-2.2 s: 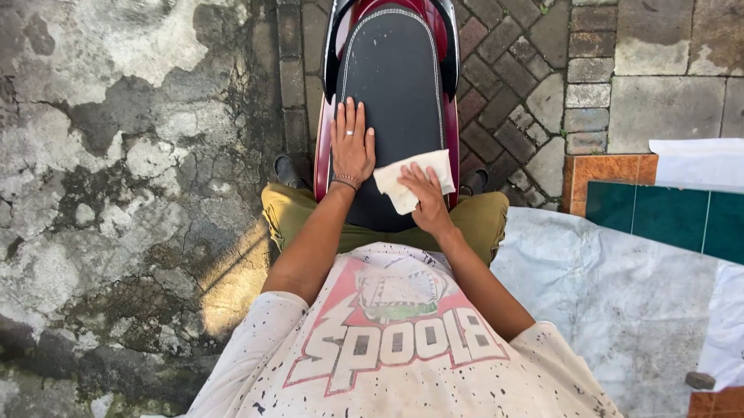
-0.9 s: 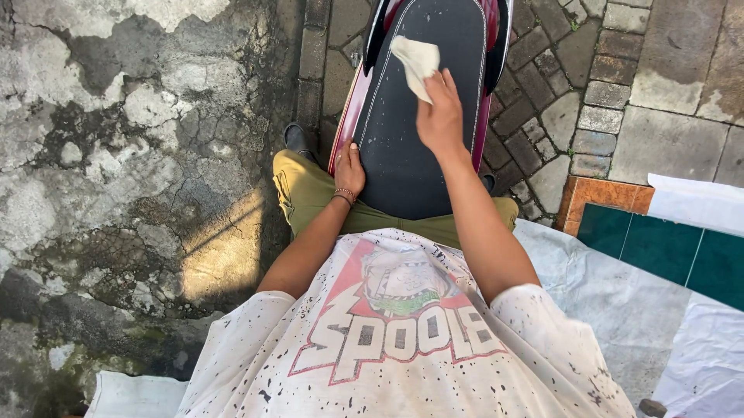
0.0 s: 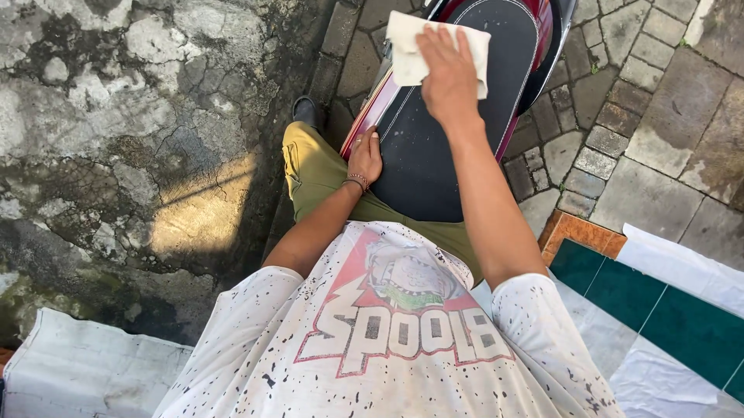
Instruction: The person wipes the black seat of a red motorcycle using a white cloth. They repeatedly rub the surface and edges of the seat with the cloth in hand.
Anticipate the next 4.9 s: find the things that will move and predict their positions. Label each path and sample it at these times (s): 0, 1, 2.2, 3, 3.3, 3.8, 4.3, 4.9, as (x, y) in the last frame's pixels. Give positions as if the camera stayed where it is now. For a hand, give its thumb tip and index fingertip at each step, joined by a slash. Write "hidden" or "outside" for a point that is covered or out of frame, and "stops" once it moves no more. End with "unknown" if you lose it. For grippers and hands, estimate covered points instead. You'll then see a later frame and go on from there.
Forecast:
white cloth: (436, 52) (343, 72) (375, 130) (393, 102) (374, 143) (424, 71) (377, 129) (402, 106)
left hand: (375, 136)/(373, 127) (359, 88)/(361, 89) (379, 151)/(377, 131) (394, 125)/(394, 103) (373, 164)/(369, 151) (419, 98)/(427, 66) (375, 155)/(375, 151) (403, 133)/(400, 111)
right hand: (440, 70)/(417, 34) (435, 119)/(449, 101) (413, 135)/(429, 111) (414, 134)/(430, 112) (415, 131)/(431, 108) (429, 124)/(440, 104) (433, 113)/(443, 92) (433, 117)/(459, 95)

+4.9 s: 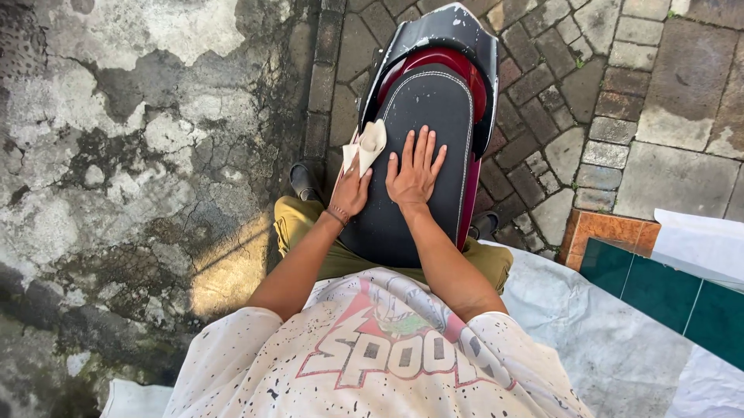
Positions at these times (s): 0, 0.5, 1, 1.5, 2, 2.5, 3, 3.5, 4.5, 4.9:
white cloth: (365, 146) (349, 91) (385, 100) (428, 75) (422, 84) (426, 177) (515, 110) (447, 114) (489, 152) (455, 190)
left hand: (369, 170)/(365, 151) (360, 116)/(361, 113) (383, 127)/(381, 102) (421, 102)/(436, 71) (415, 106)/(423, 76) (429, 175)/(433, 161) (429, 126)/(426, 95) (426, 141)/(423, 108) (434, 139)/(434, 106) (434, 158)/(437, 126)
right hand: (392, 152)/(411, 129) (396, 142)/(404, 124) (417, 125)/(430, 107) (419, 129)/(430, 112) (419, 126)/(434, 107) (453, 177)/(435, 162) (491, 122)/(498, 120) (457, 132)/(457, 101) (476, 165)/(480, 159) (452, 206)/(457, 192)

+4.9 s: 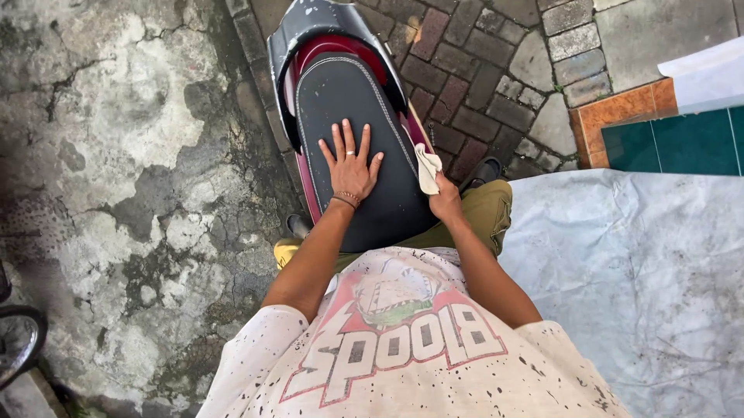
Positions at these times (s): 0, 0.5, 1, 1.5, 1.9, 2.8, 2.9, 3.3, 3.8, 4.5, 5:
white cloth: (428, 168) (397, 160) (430, 143) (434, 181) (404, 163) (405, 195) (413, 204) (374, 114) (402, 179) (373, 171) (377, 77)
left hand: (382, 153)/(369, 124) (380, 163)/(376, 136) (376, 159)/(370, 135) (378, 154)/(372, 129) (372, 159)/(365, 135) (379, 178)/(346, 157) (381, 179)/(345, 160) (381, 177)/(342, 158) (398, 191)/(345, 160) (386, 189)/(343, 159) (386, 183)/(338, 158)
right hand: (431, 185)/(431, 169) (400, 170)/(395, 145) (418, 158)/(422, 158) (439, 192)/(434, 190) (408, 177)/(391, 152) (410, 205)/(388, 192) (419, 213)/(401, 196) (395, 130)/(378, 105) (423, 183)/(410, 169) (379, 179)/(364, 173) (395, 92)/(360, 68)

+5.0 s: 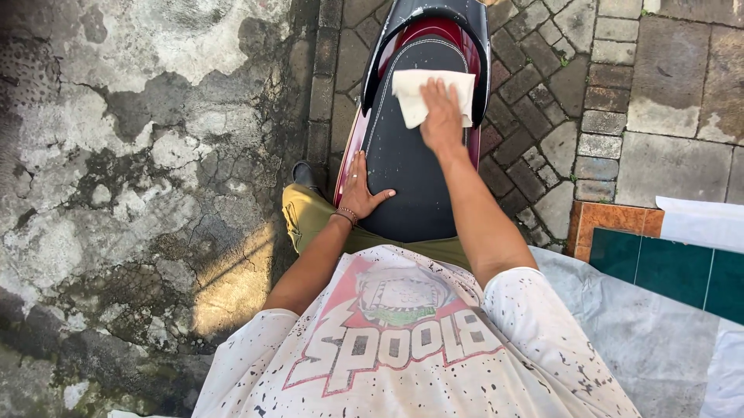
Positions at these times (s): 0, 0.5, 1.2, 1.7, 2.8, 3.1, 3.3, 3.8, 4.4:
white cloth: (431, 96) (373, 172) (395, 136) (369, 130) (350, 129) (347, 175) (344, 183) (348, 156) (329, 101)
left hand: (394, 192)/(361, 152) (381, 188)/(374, 189) (389, 162)/(395, 137) (362, 151)/(364, 138) (358, 150)/(354, 139) (348, 202)/(349, 190) (340, 208)/(343, 207) (347, 181)/(348, 166) (339, 125)/(334, 110)
right hand: (441, 117)/(421, 83) (378, 173)/(375, 164) (402, 169)/(409, 150) (403, 170)/(408, 150) (373, 155)/(380, 130) (370, 160)/(378, 135) (371, 157)/(377, 134) (376, 159)/(378, 140) (379, 163)/(379, 144)

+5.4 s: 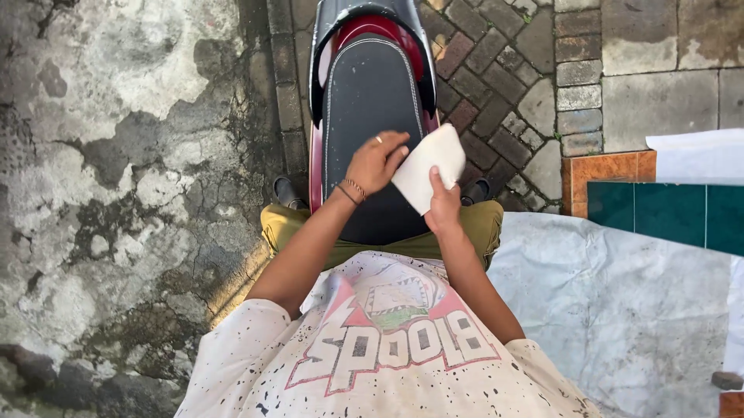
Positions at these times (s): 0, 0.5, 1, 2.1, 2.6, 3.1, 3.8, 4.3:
white cloth: (430, 167) (444, 58) (435, 193) (452, 75) (428, 158) (387, 60) (416, 37) (332, 86)
left hand: (406, 153)/(409, 137) (401, 123)/(393, 92) (398, 127)/(392, 94) (394, 134)/(394, 103) (394, 131)/(395, 101) (396, 133)/(390, 100) (396, 137)/(393, 103) (398, 132)/(391, 110)
right hand: (431, 167)/(432, 168) (423, 85)/(422, 89) (444, 210)/(441, 196) (438, 109)/(440, 93) (441, 179)/(440, 158) (394, 87)/(392, 50) (422, 57)/(416, 33) (362, 87)/(332, 66)

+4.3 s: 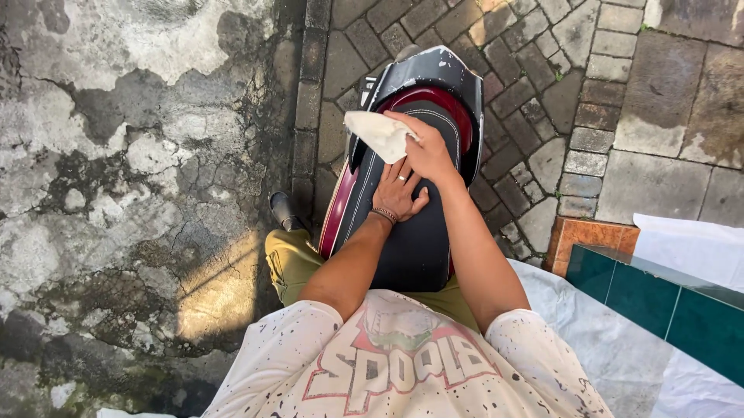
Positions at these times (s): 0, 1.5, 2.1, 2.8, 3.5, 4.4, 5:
white cloth: (379, 134) (394, 118) (388, 125) (342, 233) (383, 256) (391, 287) (431, 192)
left hand: (426, 186)/(425, 164) (398, 139)/(402, 120) (384, 151)/(387, 134) (345, 254)/(345, 241) (369, 252)/(371, 225) (366, 223)/(363, 199) (373, 226)/(365, 198)
right hand: (407, 140)/(385, 115) (418, 156)/(427, 140) (420, 156)/(430, 141) (420, 152)/(433, 135) (430, 272)/(399, 242) (401, 300)/(388, 278) (436, 219)/(446, 199)

